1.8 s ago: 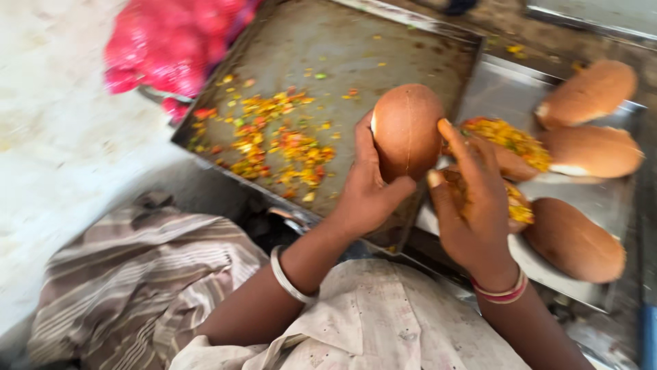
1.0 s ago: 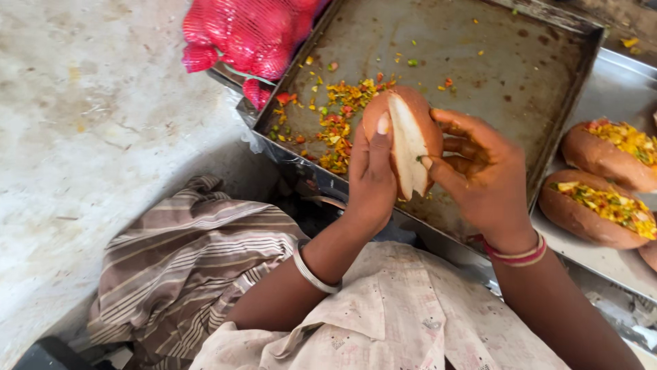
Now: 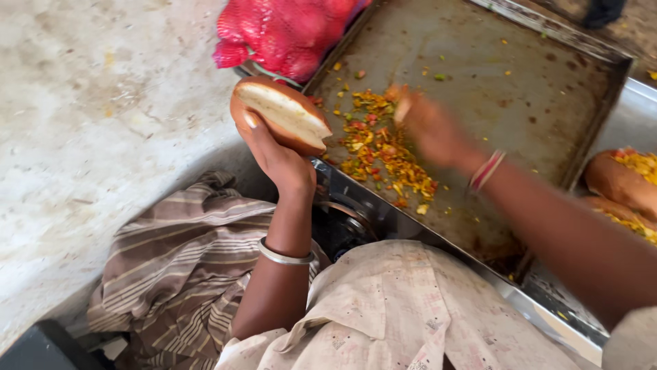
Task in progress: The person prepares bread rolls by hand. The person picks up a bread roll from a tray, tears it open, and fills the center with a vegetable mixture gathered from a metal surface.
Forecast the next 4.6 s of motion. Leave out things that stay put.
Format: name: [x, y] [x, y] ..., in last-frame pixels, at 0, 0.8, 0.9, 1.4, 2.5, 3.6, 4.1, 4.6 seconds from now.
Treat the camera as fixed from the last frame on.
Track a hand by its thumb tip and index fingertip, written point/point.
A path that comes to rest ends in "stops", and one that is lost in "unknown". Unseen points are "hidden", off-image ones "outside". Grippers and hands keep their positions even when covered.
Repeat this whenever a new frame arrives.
split bread roll: [282, 115] [248, 112] [247, 112] [249, 113] [344, 121] [393, 125] [405, 132] [400, 141]
yellow chopped vegetable mixture: [382, 146] [373, 163] [375, 170] [389, 165] [403, 143] [406, 103] [419, 125] [407, 133]
left hand: [252, 122]/[243, 97] [207, 123]/[220, 93] [207, 122]/[220, 92] [218, 126]/[216, 99] [309, 108]/[318, 87] [375, 108]/[384, 101] [376, 107]/[387, 88] [371, 115]/[384, 94]
right hand: [409, 114]/[405, 94] [305, 124]/[294, 121] [301, 144]/[287, 133] [376, 150]/[357, 138] [405, 158]/[405, 137] [426, 122]/[401, 68] [436, 93]/[411, 76] [421, 82]/[402, 69]

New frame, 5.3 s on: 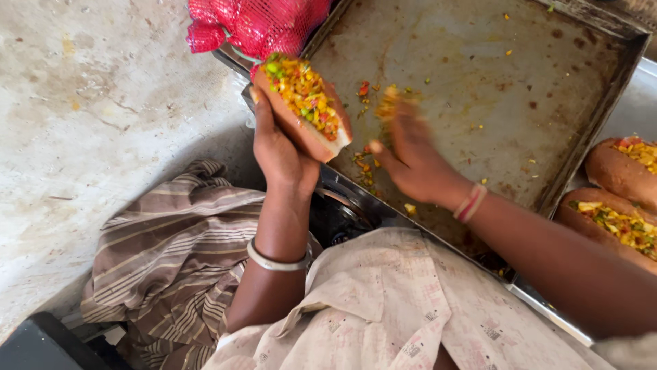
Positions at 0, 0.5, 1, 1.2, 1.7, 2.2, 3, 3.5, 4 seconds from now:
split bread roll: [302, 107] [303, 105] [336, 108] [346, 110] [348, 116] [371, 121] [382, 121] [402, 123] [405, 125]
yellow chopped vegetable mixture: [304, 95] [305, 92] [340, 96] [351, 98] [353, 104] [375, 108] [386, 107] [417, 102] [418, 118]
left hand: [255, 95]/[291, 70] [255, 96]/[281, 68] [290, 96]/[315, 70] [304, 99]/[319, 74] [305, 105]/[321, 81] [331, 103]/[354, 82] [340, 106]/[366, 85] [373, 110]/[382, 95] [370, 111]/[383, 95]
right hand: [378, 141]/[405, 92] [370, 177]/[362, 170] [445, 231]/[436, 164] [420, 210]/[419, 151] [408, 200]/[396, 191] [421, 210]/[403, 195] [491, 168]/[476, 146] [456, 167]/[444, 106] [477, 140]/[465, 121]

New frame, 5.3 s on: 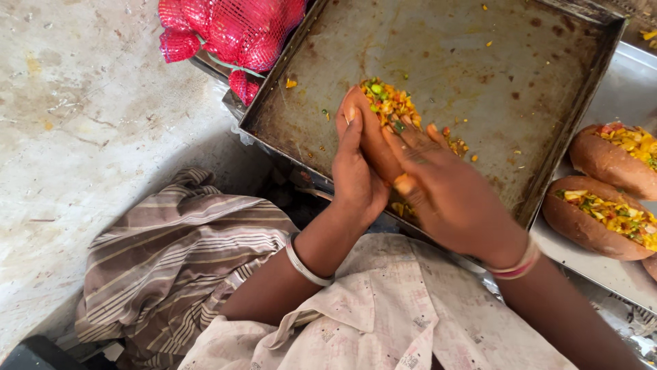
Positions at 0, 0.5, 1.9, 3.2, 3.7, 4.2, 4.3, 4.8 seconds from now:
split bread roll: [380, 129] [388, 131] [416, 122] [614, 68] [617, 70] [617, 79] stops
yellow chopped vegetable mixture: [393, 109] [393, 91] [428, 103] [620, 50] [621, 56] [629, 65] stops
left hand: [350, 114]/[357, 89] [367, 118]/[376, 87] [385, 108]/[409, 90] [402, 155]/[378, 101] [418, 188]/[385, 127] [374, 148]/[357, 106] [372, 135]/[355, 100] [357, 143]/[351, 112]
right hand: [400, 186]/[392, 141] [382, 160]/[389, 93] [445, 182]/[446, 151] [615, 99]/[640, 9] [618, 101]/[645, 12] [619, 69]/[629, 44] [525, 130]/[518, 101] [395, 181]/[381, 152]

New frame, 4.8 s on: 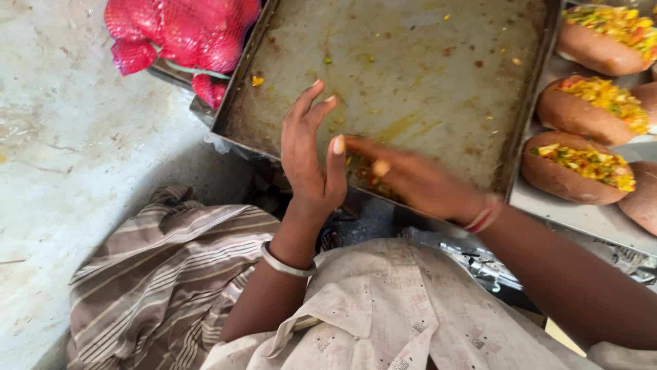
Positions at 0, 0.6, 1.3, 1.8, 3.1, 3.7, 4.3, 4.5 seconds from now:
left hand: [338, 133]/[328, 101] [300, 152]/[288, 122] [280, 161]/[241, 136] [328, 137]/[279, 104] [380, 131]/[317, 98] [384, 119]/[324, 85] [378, 124]/[323, 88] [385, 125]/[334, 89]
right hand: [384, 168]/[366, 139] [373, 155]/[371, 130] [377, 188]/[343, 182] [401, 195]/[383, 189] [433, 142]/[413, 119] [575, 190]/[547, 158] [598, 174]/[598, 134] [554, 166]/[579, 127]

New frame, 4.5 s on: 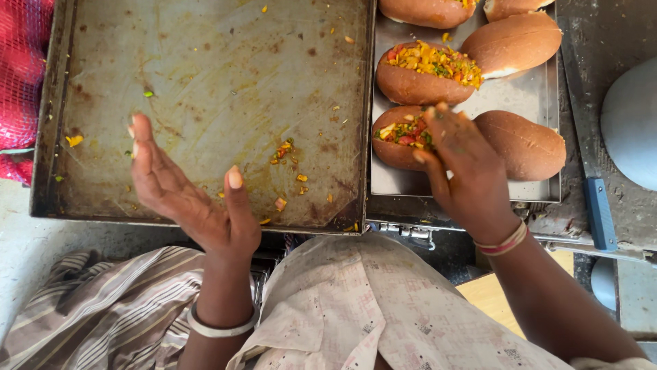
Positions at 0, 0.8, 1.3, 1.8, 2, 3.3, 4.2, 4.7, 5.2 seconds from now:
left hand: [230, 166]/[142, 151] [229, 171]/[146, 151] [244, 176]/[156, 146] [227, 178]/[145, 147] [212, 181]/[130, 152] [67, 243]/[23, 211] [52, 250]/[15, 227] [110, 225]/[76, 188] [206, 183]/[169, 153]
right hand: [418, 153]/[426, 112] [441, 158]/[436, 128] [428, 161]/[407, 133] [435, 135]/[416, 116] [404, 166]/[394, 123] [244, 236]/[219, 221] [169, 107]/[125, 103] [270, 241]/[253, 225] [317, 222]/[313, 208]

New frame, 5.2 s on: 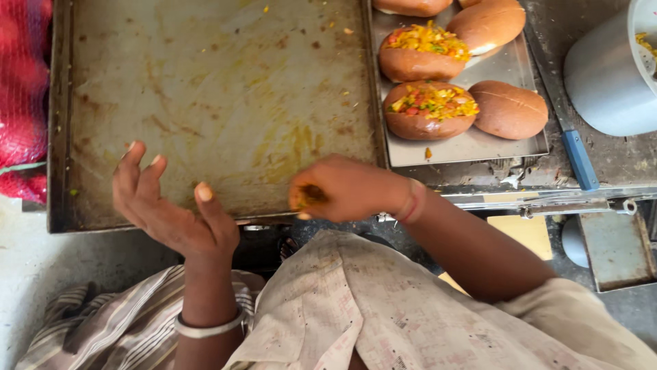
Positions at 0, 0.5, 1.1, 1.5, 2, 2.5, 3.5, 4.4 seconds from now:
left hand: [203, 184]/[163, 159] [216, 197]/[177, 174] [238, 192]/[192, 170] [242, 192]/[194, 168] [222, 182]/[186, 162] [228, 186]/[187, 164] [242, 192]/[204, 169] [248, 179]/[211, 163]
right hand: [314, 216]/[309, 204] [464, 105]/[446, 81] [454, 113]/[440, 78] [485, 124]/[492, 104] [438, 182]/[414, 150] [379, 182]/[372, 170] [431, 128]/[427, 112] [507, 100]/[519, 101]

